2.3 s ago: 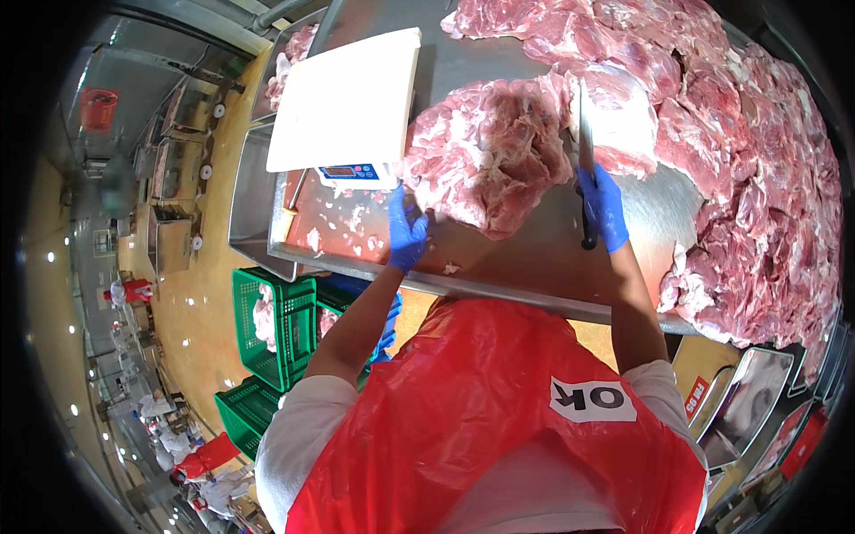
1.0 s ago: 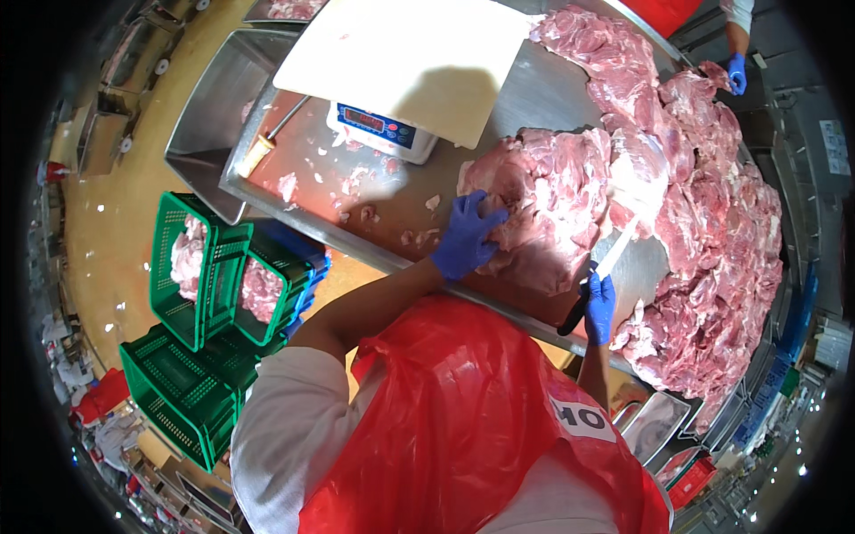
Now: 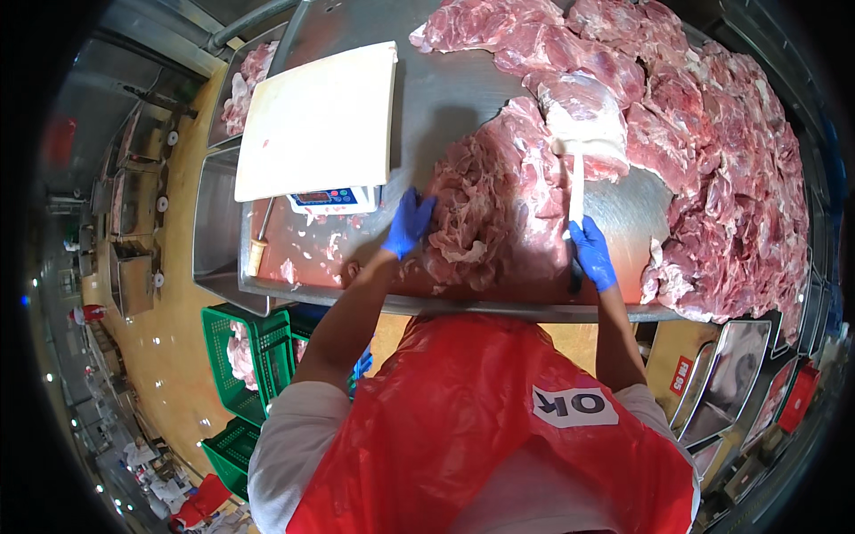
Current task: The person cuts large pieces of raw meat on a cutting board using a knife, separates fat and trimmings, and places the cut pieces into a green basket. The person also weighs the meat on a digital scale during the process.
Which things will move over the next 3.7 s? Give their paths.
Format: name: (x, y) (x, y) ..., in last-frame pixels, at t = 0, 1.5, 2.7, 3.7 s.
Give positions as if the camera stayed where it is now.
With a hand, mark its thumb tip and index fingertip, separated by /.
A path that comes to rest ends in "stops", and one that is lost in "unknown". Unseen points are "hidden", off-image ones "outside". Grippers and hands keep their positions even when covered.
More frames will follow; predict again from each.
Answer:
black-handled knife: (577, 214) (631, 102) (589, 14) (522, 14)
large rounded cut of raw meat: (492, 203) (494, 227) (481, 243) (486, 235)
left hand: (432, 199)/(423, 195) (440, 206)/(437, 199) (426, 234)/(415, 218) (428, 218)/(422, 205)
right hand: (572, 225)/(568, 222) (627, 105)/(625, 89) (580, 1)/(583, 2) (529, 16)/(530, 12)

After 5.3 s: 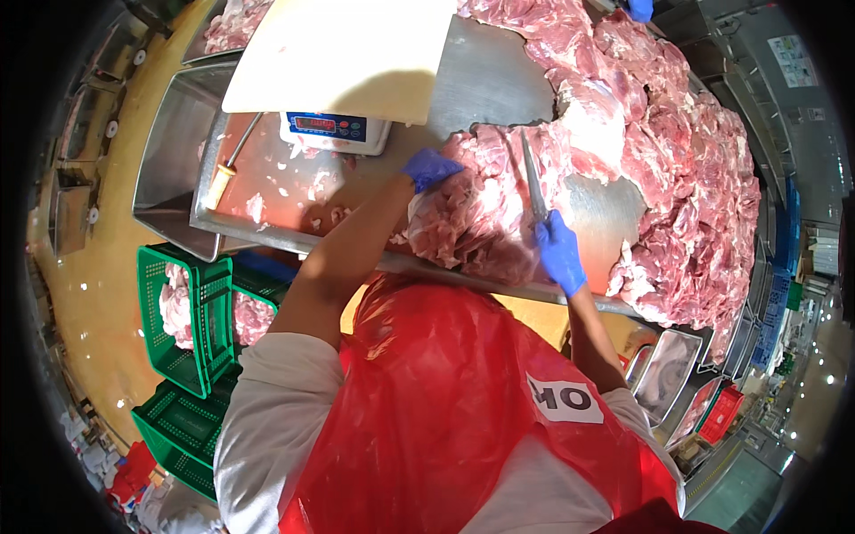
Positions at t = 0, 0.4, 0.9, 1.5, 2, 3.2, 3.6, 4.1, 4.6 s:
black-handled knife: (537, 200) (546, 208) (552, 226) (567, 212) (532, 143) (506, 140) (519, 163) (525, 199) (514, 239)
large rounded cut of raw meat: (484, 200) (495, 194) (493, 203) (502, 203) (499, 206) (500, 210) (504, 206) (510, 205) (521, 208)
left hand: (462, 167)/(447, 170) (487, 148)/(469, 143) (470, 145)/(451, 131) (484, 155)/(475, 144) (495, 152)/(483, 147) (494, 167)/(476, 153) (505, 161)/(493, 152) (508, 167)/(503, 152) (513, 180)/(519, 157)
right hand: (541, 226)/(545, 225) (536, 224)/(536, 218) (544, 237)/(539, 231) (561, 225)/(562, 228) (534, 147)/(539, 142) (514, 162)/(516, 152) (522, 180)/(522, 173) (532, 222)/(526, 214) (518, 257)/(514, 252)

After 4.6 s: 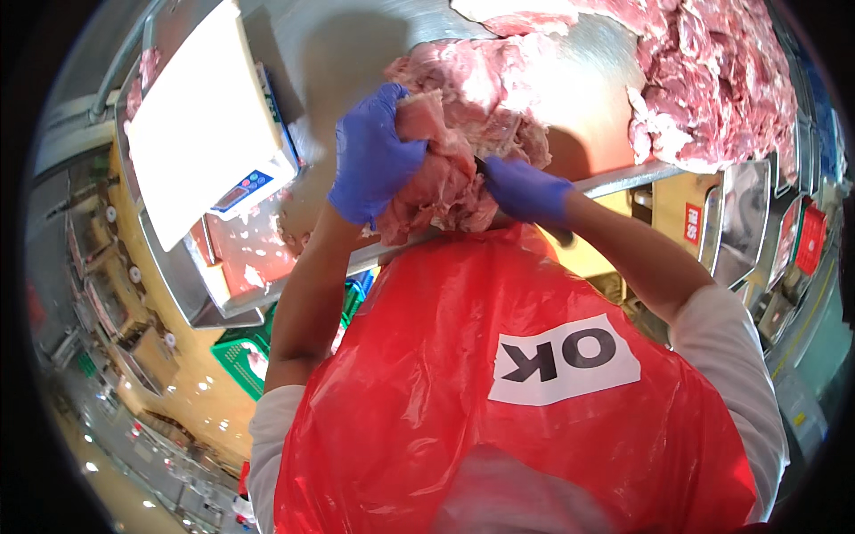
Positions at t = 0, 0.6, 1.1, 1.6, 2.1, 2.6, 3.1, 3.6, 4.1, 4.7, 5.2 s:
black-handled knife: (484, 168) (464, 219) (407, 247) (412, 188) (431, 122) (425, 128) (408, 77) (343, 92) (354, 122) (179, 123) (170, 158)
large rounded cut of raw meat: (434, 163) (572, 204) (832, 326) hidden hidden (148, 142) (155, 150) (165, 127) (156, 158) (151, 170) (149, 173)
flat slab of raw meat: (497, 87) (497, 87) (497, 87) (425, 113) (365, 141) stops
left hand: (416, 126)/(406, 95) (430, 82)/(398, 29) unknown
right hand: (497, 187)/(493, 180) (428, 216)/(415, 210) (372, 240)/(360, 233) (359, 135)/(351, 151) (422, 132)/(423, 140) (413, 129)/(418, 138) (400, 80)/(399, 91) (335, 99)/(336, 103) (342, 128)/(342, 133) (169, 125)/(179, 138) (147, 140)/(153, 149)

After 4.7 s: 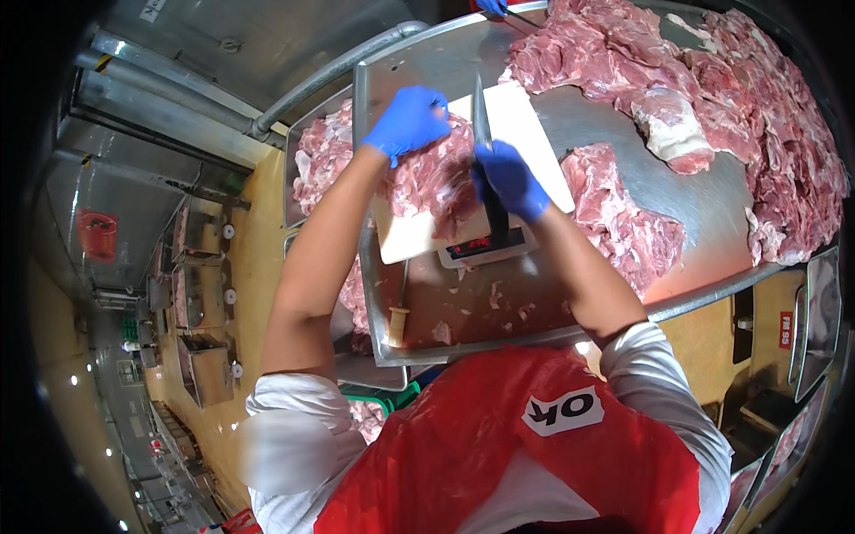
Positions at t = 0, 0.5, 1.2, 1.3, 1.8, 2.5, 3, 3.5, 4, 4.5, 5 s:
black-handled knife: (485, 154) (455, 178) (511, 237) (498, 212) (409, 163) (407, 176) (483, 244) (457, 246) (415, 256) (585, 201) (618, 204)
large rounded cut of raw meat: (434, 176) (429, 178) (412, 187) (422, 181) (427, 176) (424, 177) (425, 191) (425, 191) (425, 191) (425, 191) (449, 183)
small chunk of lean red meat: hidden hidden hidden hidden hidden (396, 209) (367, 252) (364, 267) (305, 232) hidden hidden
left hand: (445, 122)/(439, 119) (444, 114)/(438, 118) (336, 198)/(335, 193) (358, 201)/(353, 189) (394, 178)/(386, 174) (389, 213)/(389, 208) (361, 263)/(364, 244) (358, 269)/(363, 242) (278, 220)/(288, 195) (217, 139)/(184, 127) (439, 178)/(441, 130)
right hand: (476, 149)/(475, 166) (438, 150)/(437, 162) (516, 257)/(527, 253) (503, 230)/(517, 231) (407, 171)/(420, 168) (425, 193)/(429, 186) (507, 263)/(511, 250) (470, 257)/(460, 245) (435, 279)/(442, 279) (582, 210)/(578, 213) (613, 214)/(612, 226)

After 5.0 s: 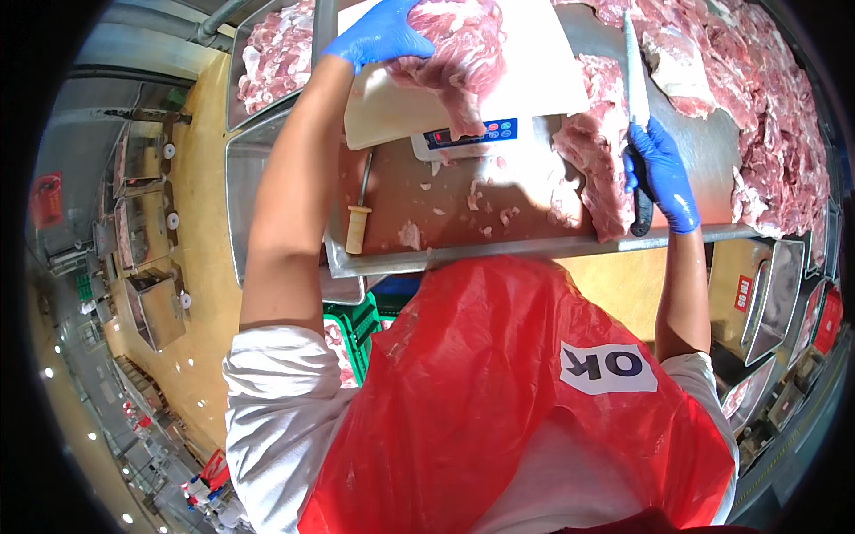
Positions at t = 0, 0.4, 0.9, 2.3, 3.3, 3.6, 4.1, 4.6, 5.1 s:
black-handled knife: (639, 117) (528, 80) (530, 87) (551, 84) (468, 141) (437, 167) (645, 123) (608, 105) (407, 84)
large rounded cut of raw meat: (452, 51) (435, 36) (428, 39) (440, 55) (440, 55) (440, 55) (440, 55) (405, 39) (406, 42)
fatty meat trimming: hidden hidden (457, 97) (445, 128) (432, 148) (353, 146) hidden hidden hidden
left hand: (437, 46)/outside (470, 101)/(451, 83) (458, 117)/(453, 97) (444, 155)/(440, 150) (424, 157)/(414, 169) (329, 139)/(321, 149) (429, 76)/(396, 27) (409, 104)/(411, 78) (405, 112)/(391, 110)
right hand: (633, 125)/(627, 138) (545, 97)/(555, 97) (541, 95)/(538, 86) (588, 95)/(574, 84) (500, 167)/(488, 158) (443, 186)/(436, 177) (642, 140)/(635, 149) (610, 125)/(610, 132) (428, 93)/(436, 84)

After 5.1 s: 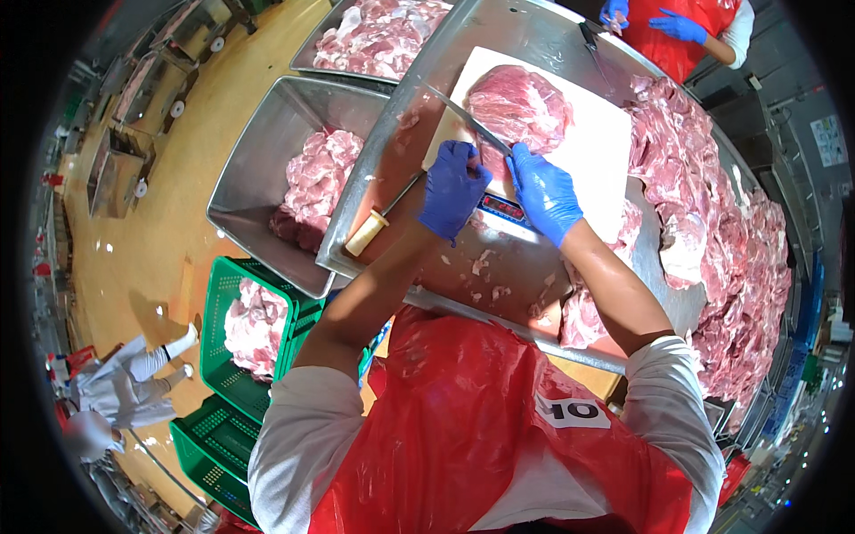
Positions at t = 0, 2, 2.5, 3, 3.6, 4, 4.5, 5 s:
black-handled knife: (501, 147) (593, 245) (626, 254) (622, 252) (539, 150) (566, 203) (604, 226) (555, 198)
large rounded cut of raw meat: (518, 112) (539, 125) (516, 129) (548, 143) (543, 133) stops
thin strip of meat trimming: hidden hidden hidden hidden hidden (512, 183) (495, 203) (485, 210)
left hand: (481, 166)/(472, 157) (422, 62)/(420, 51) (546, 145)/(552, 100) (498, 128)/(523, 133) (498, 160)/(494, 162) (503, 179)/(499, 173) (469, 205)/(463, 208) (452, 217)/(448, 219)
right hand: (513, 165)/(521, 161) (602, 262)/(605, 257) (620, 266)/(613, 271) (617, 266)/(611, 270) (548, 169)/(551, 167) (583, 218)/(583, 209) (629, 236)/(622, 224) (578, 210)/(571, 196)

